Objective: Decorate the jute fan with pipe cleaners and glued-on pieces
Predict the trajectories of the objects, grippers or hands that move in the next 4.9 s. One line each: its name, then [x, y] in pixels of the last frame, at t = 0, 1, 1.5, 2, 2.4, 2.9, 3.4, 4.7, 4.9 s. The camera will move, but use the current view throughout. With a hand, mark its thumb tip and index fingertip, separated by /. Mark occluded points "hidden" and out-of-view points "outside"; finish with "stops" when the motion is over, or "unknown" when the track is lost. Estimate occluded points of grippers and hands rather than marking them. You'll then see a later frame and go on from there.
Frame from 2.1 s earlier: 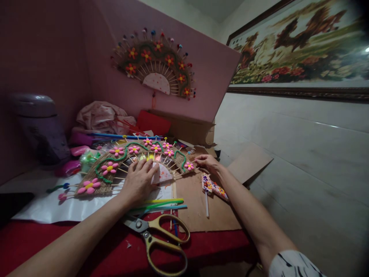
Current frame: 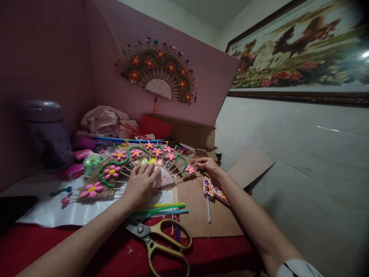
right hand: [194, 164]/[196, 163] [196, 162]/[197, 159] [194, 164]/[196, 160] [194, 164]/[196, 161] [196, 162]/[196, 161] [194, 163]/[196, 162] [198, 158]/[199, 161] outside [228, 221]/[230, 231]

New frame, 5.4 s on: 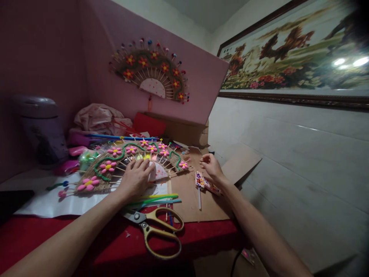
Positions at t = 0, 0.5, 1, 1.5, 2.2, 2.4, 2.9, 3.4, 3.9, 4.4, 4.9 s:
right hand: [200, 160]/[204, 158] [191, 160]/[192, 156] [189, 158]/[190, 156] [188, 159]/[189, 157] [189, 159]/[189, 157] [188, 158]/[188, 158] [186, 158]/[188, 158] [189, 156]/[190, 158] [187, 157]/[188, 159] [189, 158]/[191, 156] [187, 159]/[187, 158]

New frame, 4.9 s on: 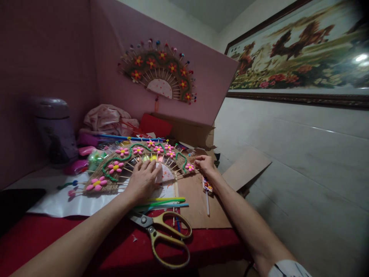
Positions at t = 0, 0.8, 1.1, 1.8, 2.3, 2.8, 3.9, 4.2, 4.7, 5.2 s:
green pipe cleaner: [159, 204] [155, 205] [159, 205] [173, 180] [168, 175] [169, 173] [167, 176] stops
left hand: [158, 182]/[162, 168] [159, 182]/[162, 164] [158, 169]/[157, 158] [159, 181]/[161, 185] [159, 175]/[160, 178] [162, 174]/[162, 181] [164, 177]/[166, 181] [167, 180]/[163, 185] [164, 178]/[159, 183] [167, 176]/[163, 180]
right hand: [194, 161]/[194, 160] [173, 208]/[166, 207] [174, 204]/[169, 202] [191, 183]/[184, 179] [173, 178]/[169, 178] [175, 173]/[172, 175] [174, 180]/[168, 175] [174, 181]/[168, 178] [169, 182]/[166, 180] [169, 180]/[166, 179]

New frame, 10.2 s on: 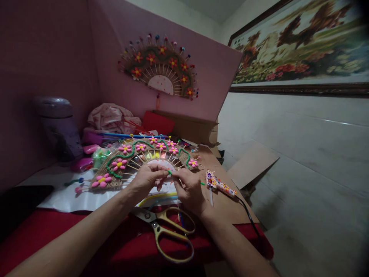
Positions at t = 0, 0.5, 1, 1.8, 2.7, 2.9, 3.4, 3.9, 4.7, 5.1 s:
left hand: [171, 173]/[167, 177] [174, 175]/[169, 180] [172, 179]/[167, 184] [172, 180]/[169, 183] [175, 176]/[171, 178] [175, 180]/[167, 183] [170, 173]/[166, 176] [173, 172]/[168, 176] [172, 179]/[172, 183] [171, 177]/[173, 181]
right hand: [175, 178]/[170, 179] [178, 178]/[171, 175] [177, 177]/[172, 177] [176, 176]/[170, 179] [178, 176]/[172, 177] [177, 176]/[172, 178] [171, 180]/[168, 181] [171, 177]/[171, 183] [174, 181]/[173, 186] [176, 180]/[178, 185]

